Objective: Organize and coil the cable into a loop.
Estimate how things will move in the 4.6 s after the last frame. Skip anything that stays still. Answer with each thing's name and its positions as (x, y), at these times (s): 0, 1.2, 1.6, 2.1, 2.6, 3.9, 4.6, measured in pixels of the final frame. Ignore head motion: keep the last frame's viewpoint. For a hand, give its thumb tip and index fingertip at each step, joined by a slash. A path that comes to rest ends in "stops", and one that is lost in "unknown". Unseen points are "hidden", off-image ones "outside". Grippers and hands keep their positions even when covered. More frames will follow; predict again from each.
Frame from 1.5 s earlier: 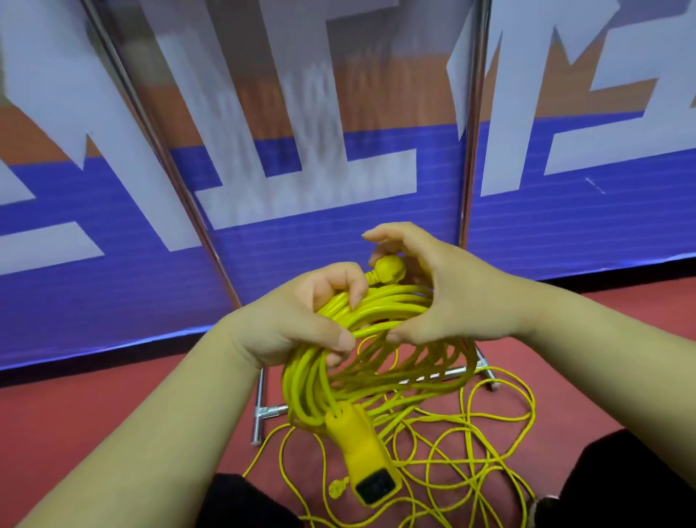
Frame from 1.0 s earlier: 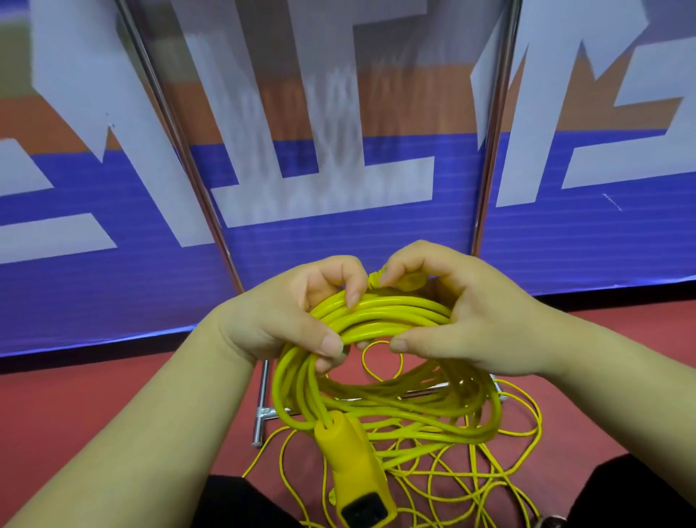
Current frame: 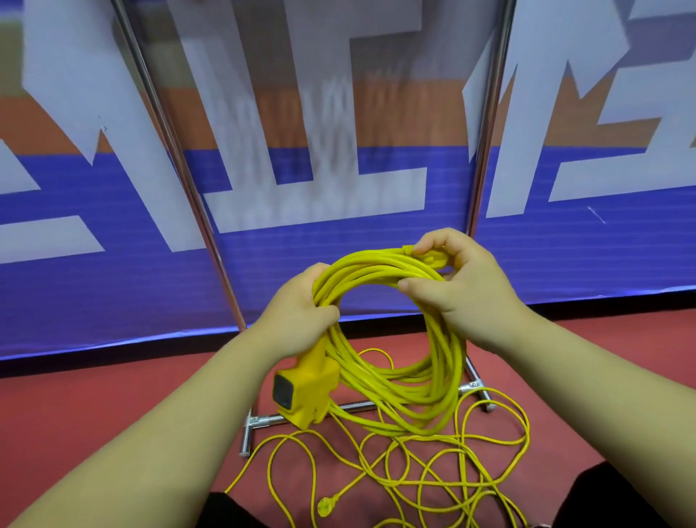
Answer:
yellow extension cable: (381, 348) (390, 370) (382, 365) (393, 348) (402, 340) (376, 353) (376, 334)
left hand: (332, 315)/(342, 293) (337, 339)/(367, 284) (317, 321)/(335, 252) (317, 293)/(319, 250) (329, 313)/(322, 265) (337, 289)/(337, 205) (334, 299)/(323, 207)
right hand: (399, 287)/(414, 256) (405, 318)/(395, 269) (393, 302)/(379, 248) (405, 294)/(391, 236) (416, 277)/(404, 233) (393, 299)/(382, 226) (399, 264)/(397, 213)

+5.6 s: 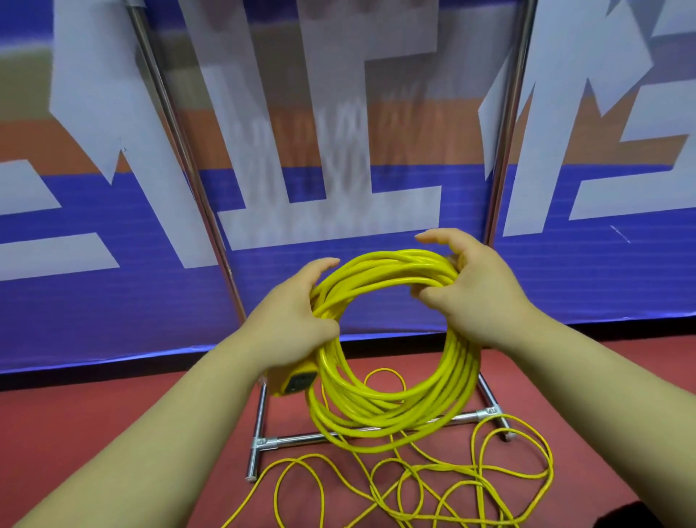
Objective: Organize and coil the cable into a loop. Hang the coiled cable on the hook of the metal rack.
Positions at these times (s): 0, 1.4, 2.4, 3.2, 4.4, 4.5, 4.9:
yellow extension cable: (389, 354) (453, 25) outside outside outside outside outside
left hand: (333, 329)/(345, 258) outside outside outside outside outside outside
right hand: (416, 291)/(414, 242) outside outside outside outside outside outside

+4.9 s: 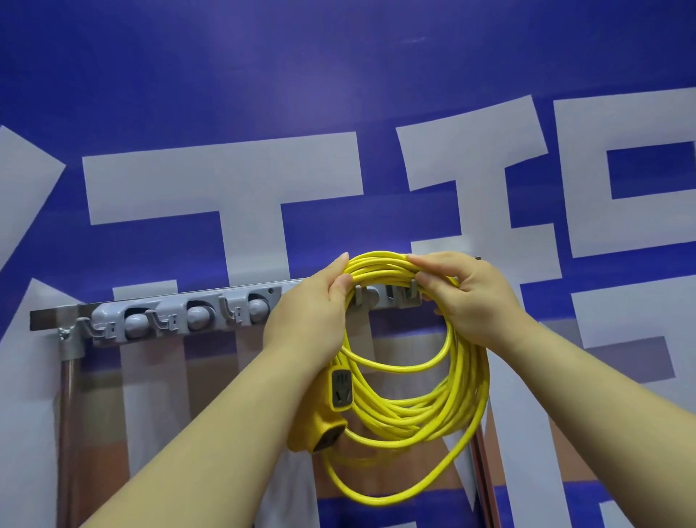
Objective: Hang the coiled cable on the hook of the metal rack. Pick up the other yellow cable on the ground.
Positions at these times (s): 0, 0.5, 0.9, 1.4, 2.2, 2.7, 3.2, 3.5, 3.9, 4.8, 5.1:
yellow extension cable: (397, 372) (400, 372) (398, 371) (401, 372) (399, 369) (398, 375) (392, 373) (386, 363) (407, 358) stops
left hand: (340, 267)/(341, 246) (345, 275)/(342, 256) (349, 274)/(344, 255) (350, 288)/(345, 265) (351, 293)/(344, 269) (355, 311)/(342, 255) (344, 322)/(326, 264) (331, 433)/(307, 347) outside unknown
right hand: (424, 273)/(409, 253) (427, 282)/(411, 263) (424, 268)/(415, 264) (426, 287)/(416, 277) (426, 291)/(413, 283) (430, 300)/(416, 265) (422, 319)/(424, 264) (422, 413)/(421, 325) outside unknown

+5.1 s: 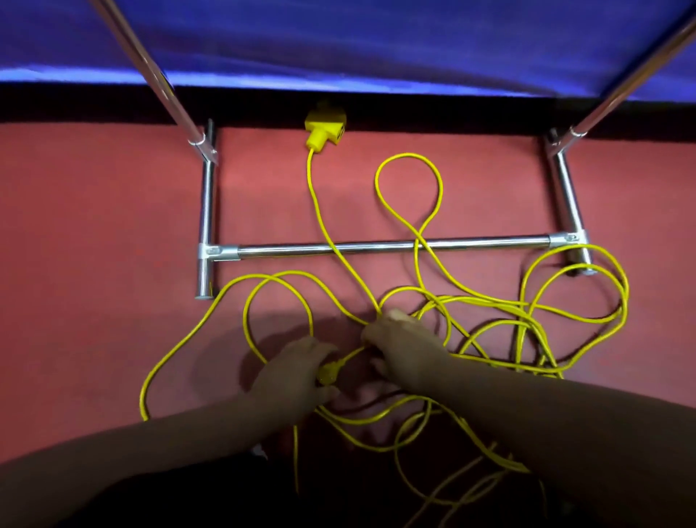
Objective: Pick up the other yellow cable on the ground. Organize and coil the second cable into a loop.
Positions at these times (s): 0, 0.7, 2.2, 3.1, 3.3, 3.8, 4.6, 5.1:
left hand: (339, 395)/(339, 350) (433, 148)/(455, 155) unknown
right hand: (374, 364)/(368, 345) (541, 241)/(588, 230) unknown

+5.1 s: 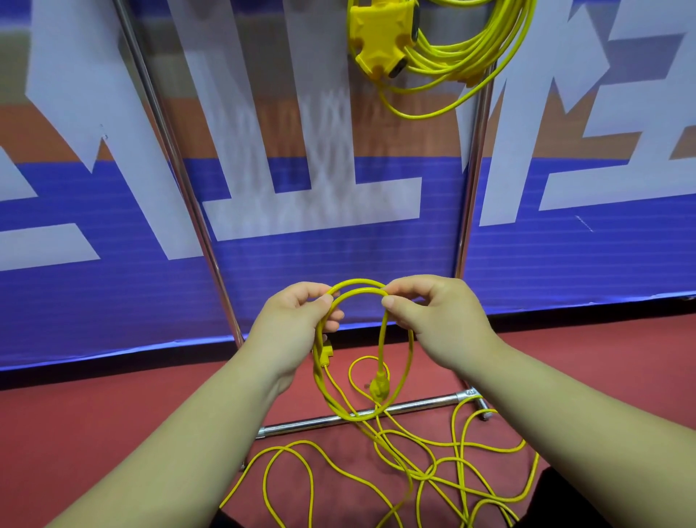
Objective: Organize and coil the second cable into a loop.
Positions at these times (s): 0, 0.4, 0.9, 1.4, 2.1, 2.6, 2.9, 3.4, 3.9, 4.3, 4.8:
yellow extension cable: (378, 412) (372, 410) (376, 419) (373, 414) (363, 411) (373, 419) (376, 417) (378, 411) (375, 411) (378, 412) (370, 407)
left hand: (326, 295)/(334, 293) (322, 285)/(333, 283) (323, 286)/(333, 280) (352, 341)/(353, 330) (304, 286)/(316, 280) (319, 299)/(331, 294) (339, 314)/(350, 311) (338, 310)/(352, 304) (300, 304)/(296, 285) (323, 328)/(332, 306) (292, 285)/(297, 293)
right hand: (386, 295)/(384, 293) (388, 298)/(393, 297) (388, 302)/(372, 317) (391, 288)/(390, 281) (399, 328)/(399, 326) (388, 338)/(393, 335) (371, 333)/(374, 325) (382, 316)/(376, 312) (380, 365)/(369, 358) (387, 362)/(378, 359) (399, 366)/(393, 358)

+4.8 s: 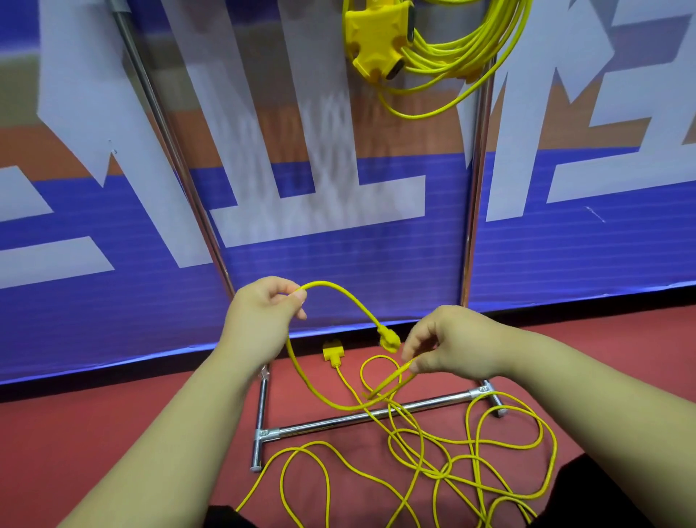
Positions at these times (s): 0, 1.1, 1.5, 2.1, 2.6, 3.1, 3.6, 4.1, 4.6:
yellow extension cable: (381, 408) (393, 417) (389, 424) (384, 418) (383, 410) (384, 401) (365, 405) (347, 408) (371, 426)
left hand: (299, 290)/(304, 297) (337, 324)/(343, 318) (337, 303)/(346, 296) (308, 296)/(322, 304) (329, 302)/(349, 308) (399, 351)/(390, 333) (337, 290)/(332, 282) (279, 280)/(294, 260) (285, 319)/(296, 299)
right hand: (408, 366)/(402, 358) (443, 286)/(437, 286) (414, 289)/(404, 290) (444, 303)/(438, 300) (429, 277)/(423, 279) (418, 268)/(415, 269) (342, 360)/(345, 342) (372, 315)/(368, 317) (387, 311)/(382, 302)

